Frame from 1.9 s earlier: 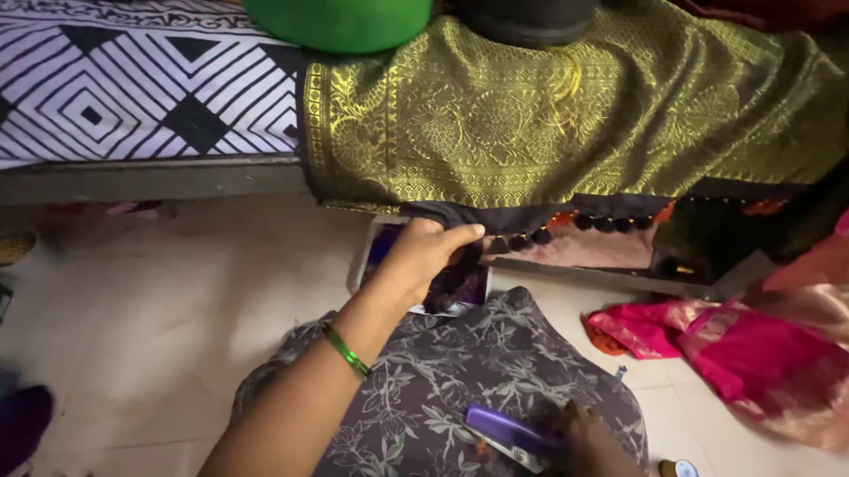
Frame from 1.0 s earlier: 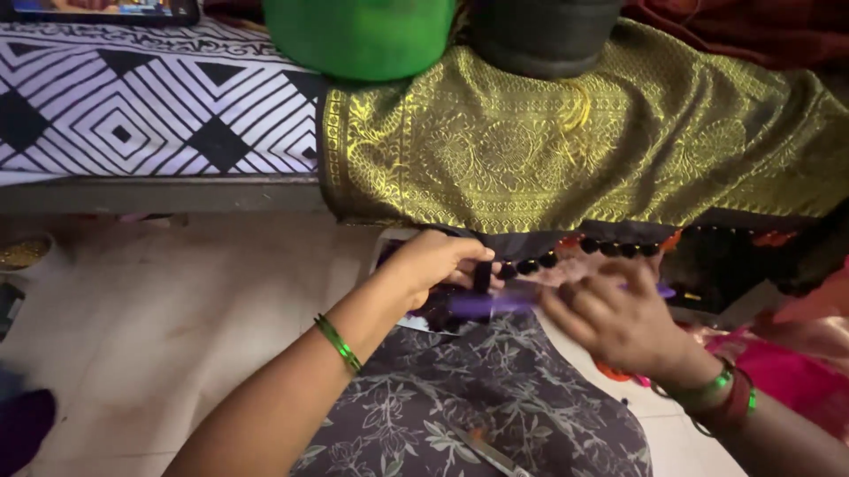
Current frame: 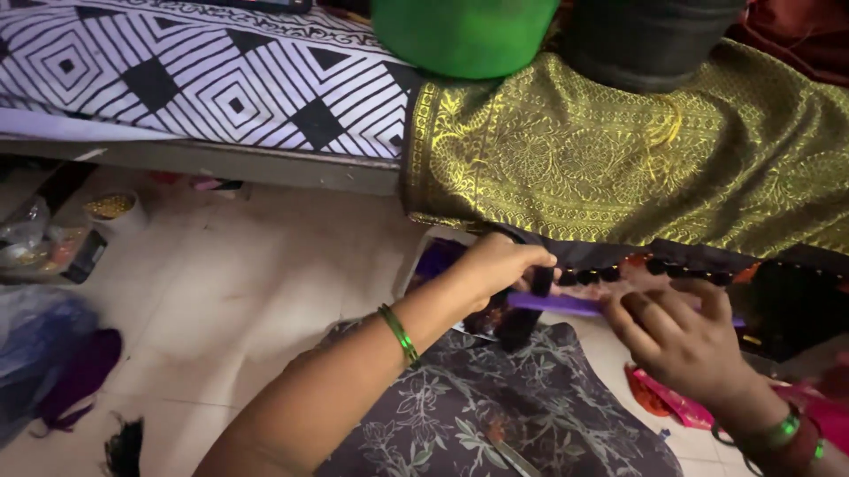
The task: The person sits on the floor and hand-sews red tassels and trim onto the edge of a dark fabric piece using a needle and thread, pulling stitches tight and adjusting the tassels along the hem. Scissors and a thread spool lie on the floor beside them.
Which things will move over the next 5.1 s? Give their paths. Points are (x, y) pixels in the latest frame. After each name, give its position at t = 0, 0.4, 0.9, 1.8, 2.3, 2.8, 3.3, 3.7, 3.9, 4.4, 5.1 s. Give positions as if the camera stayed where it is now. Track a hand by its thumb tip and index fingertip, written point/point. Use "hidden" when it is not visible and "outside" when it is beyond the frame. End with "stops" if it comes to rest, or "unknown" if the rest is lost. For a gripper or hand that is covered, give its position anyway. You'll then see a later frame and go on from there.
purple comb: (608, 310) (511, 465) (490, 465) stops
black thread bundle: (523, 318) (526, 323) (512, 351) (520, 330) (531, 309) (524, 318) (537, 312) (518, 307) (538, 310) (538, 309) (529, 322)
gold thread strand: hidden hidden hidden hidden hidden hidden (657, 179) (652, 215) (632, 239) (606, 278) (656, 202)
left hand: (550, 260)/(554, 268) (548, 272)/(550, 289) (539, 292)/(553, 305) (540, 280)/(536, 274) (543, 275)/(547, 278) (549, 275)/(551, 283) (552, 269)/(559, 273) (546, 267)/(548, 272) (555, 273)/(556, 280) stops
right hand: (627, 323)/(608, 298) (577, 420)/(570, 399) (571, 262)/(538, 272) (555, 267)/(549, 270) (560, 274)/(552, 265) (556, 287)/(540, 290) (646, 212)/(659, 206) (634, 243)/(634, 240) (616, 280)/(625, 278) (595, 305)/(601, 293) (636, 218)/(650, 209)

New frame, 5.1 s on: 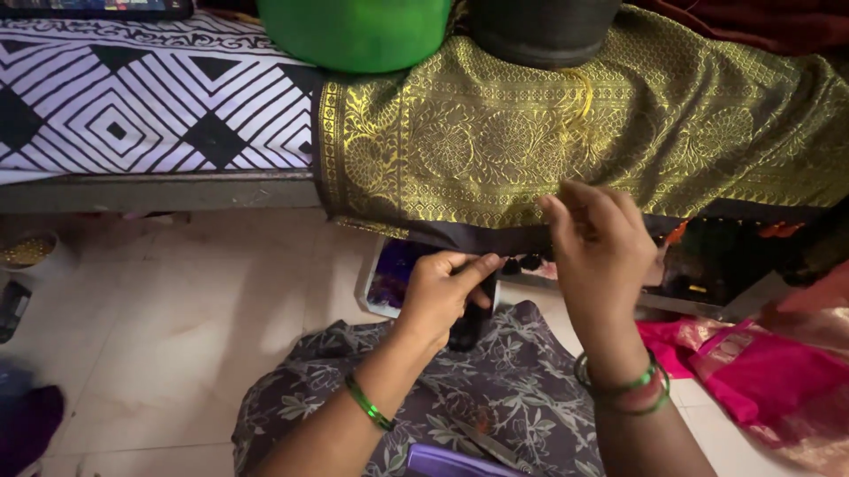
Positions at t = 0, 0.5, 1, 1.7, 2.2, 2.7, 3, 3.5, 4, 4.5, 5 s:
black thread bundle: (475, 313) (482, 307) (471, 303) (466, 320) (473, 297) (469, 308) (474, 303) (461, 318) (469, 299) (468, 301) (462, 288)
gold thread strand: (570, 179) (508, 261) (502, 265) (467, 280) (477, 302) (478, 292) (479, 307) (477, 292) (495, 282) (493, 251) (467, 241)
left hand: (495, 260)/(500, 267) (488, 259)/(500, 264) (476, 252)/(487, 258) (476, 259)/(485, 260) (475, 245)/(488, 254) (480, 248)/(492, 256) (488, 256)/(497, 265) (484, 251)/(494, 258) (488, 250)/(495, 260) (488, 255)/(481, 264) (470, 245)/(467, 242)
right hand: (554, 197)/(566, 186) (504, 324)/(503, 316) (790, 345)/(778, 353) (474, 323)/(451, 268) (517, 354)/(522, 294) (477, 328)/(485, 289) (504, 323)/(502, 312) (478, 318)/(498, 282) (522, 306)/(516, 286) (501, 233)/(492, 221) (464, 230)/(464, 223)

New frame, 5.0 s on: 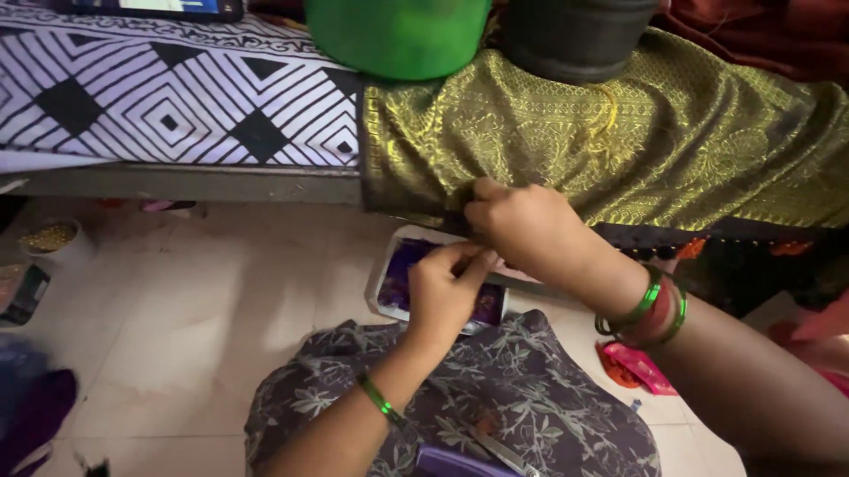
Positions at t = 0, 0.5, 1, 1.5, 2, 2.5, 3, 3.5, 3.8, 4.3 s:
black thread bundle: (480, 294) (489, 313) (490, 311) (487, 307) (491, 308) (494, 309) (484, 322) (487, 311) (478, 323) hidden
gold thread strand: (488, 249) (505, 267) (515, 273) (501, 269) (499, 253) (511, 269) (507, 276) (516, 283) (500, 271) (499, 253)
left hand: (491, 254)/(487, 250) (503, 269)/(506, 271) (504, 271)/(508, 269) (501, 269)/(496, 266) (502, 278)/(503, 266) (504, 269)/(509, 265) (498, 269)/(502, 270) (498, 269)/(502, 270) (493, 272)/(496, 268) (497, 272)/(495, 259)
right hand: (486, 238)/(487, 232) (511, 260)/(515, 247) (522, 286)/(521, 269) (521, 275)/(504, 261) (498, 239)/(498, 236) (510, 278)/(516, 255) (517, 281)/(520, 263) (534, 303)/(526, 278) (521, 299)/(501, 277) (505, 245)/(505, 242)

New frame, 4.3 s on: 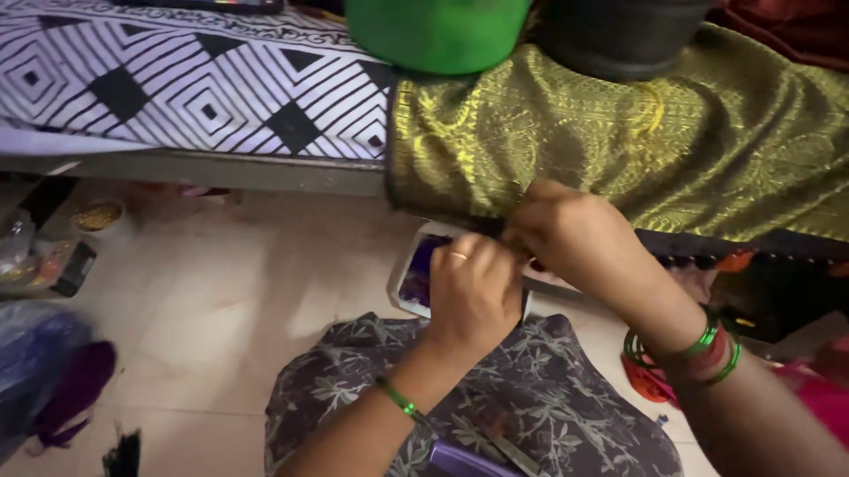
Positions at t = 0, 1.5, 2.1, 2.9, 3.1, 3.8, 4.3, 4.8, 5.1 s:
black thread bundle: hidden (522, 299) (513, 312) (511, 306) (512, 303) (517, 294) (518, 292) (510, 299) (507, 309)
gold thread strand: (517, 252) (525, 271) (534, 272) (529, 271) (540, 264) (534, 260) (526, 260) (528, 258) (536, 264)
left hand: (515, 271)/(513, 258) (526, 278)/(517, 277) (529, 283)/(525, 276) (523, 274)/(522, 272) (525, 293)/(528, 286) (501, 265)/(528, 234) (509, 260)/(504, 253) (508, 251)/(509, 256) (530, 274)/(530, 267)
right hand: (524, 244)/(525, 240) (527, 266)/(525, 268) (551, 270)/(545, 254) (541, 277)/(542, 260) (555, 245)/(558, 242) (542, 269)/(543, 266) (545, 268)/(542, 259) stops

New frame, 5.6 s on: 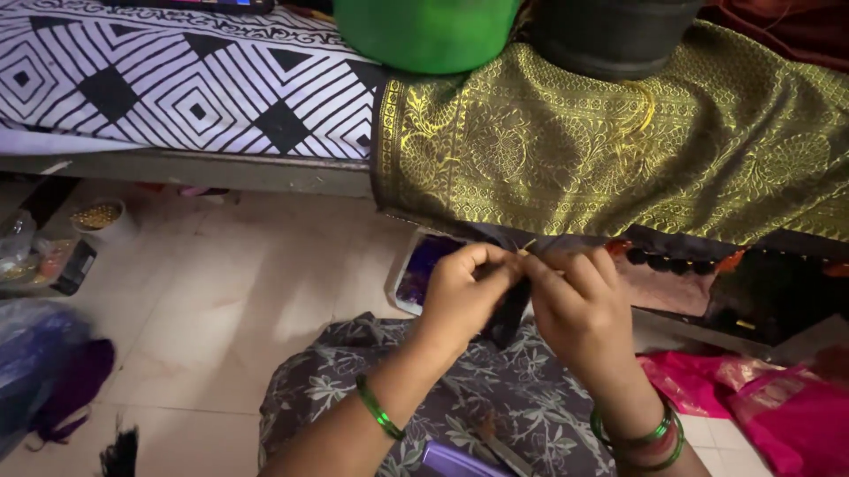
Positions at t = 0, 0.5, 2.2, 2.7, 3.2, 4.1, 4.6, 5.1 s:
black-handled scissors: (517, 461) (517, 461) hidden (657, 468) (584, 360) (594, 292) (583, 288) hidden
black thread bundle: (508, 315) (513, 308) (519, 302) (508, 309) (504, 311) (499, 297) (500, 297) (508, 287)
gold thread strand: (527, 248) (550, 281) (514, 250) (514, 258) (499, 268) hidden hidden hidden
left hand: (517, 266)/(518, 269) (538, 279)/(533, 275) (513, 267)/(509, 268) (504, 265)/(499, 265) (487, 277)/(485, 279) (503, 270)/(507, 272) (504, 271)/(509, 270) (513, 301)/(521, 304)
right hand: (540, 276)/(524, 254) (550, 301)/(547, 272) unknown

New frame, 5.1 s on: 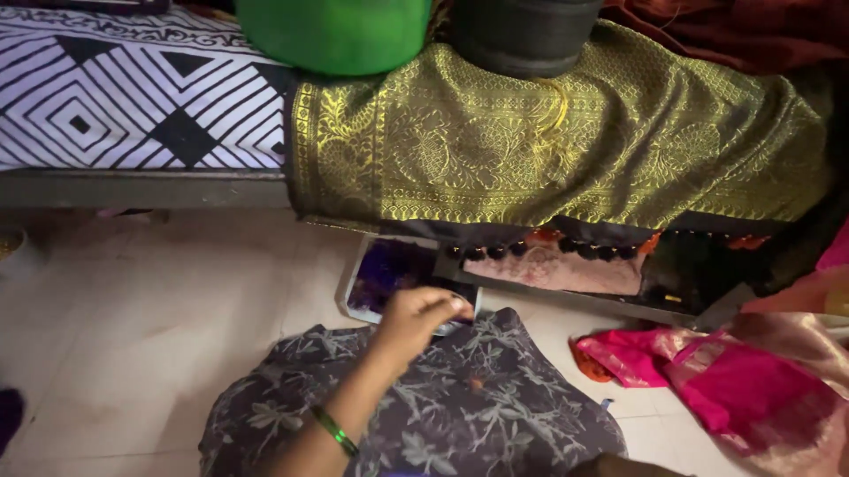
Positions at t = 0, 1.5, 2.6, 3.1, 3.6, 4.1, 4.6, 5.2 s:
black thread bundle: (454, 291) (466, 319) (636, 362) (641, 368) (590, 331) (567, 340) (556, 358) (474, 323)
left hand: (459, 305)/(467, 307) (481, 298)/(494, 301) (389, 298)/(367, 260) (420, 352)/(395, 364) (432, 423)/(401, 424) (403, 334)/(399, 331) (435, 350)/(430, 345) (412, 353)/(415, 321)
right hand: (588, 428)/(585, 400) (455, 368)/(444, 353) (665, 376)/(660, 369) (676, 398)/(657, 368) (617, 359)/(596, 320) (586, 355)/(571, 335) (576, 370)/(568, 342) (515, 344)/(504, 311)

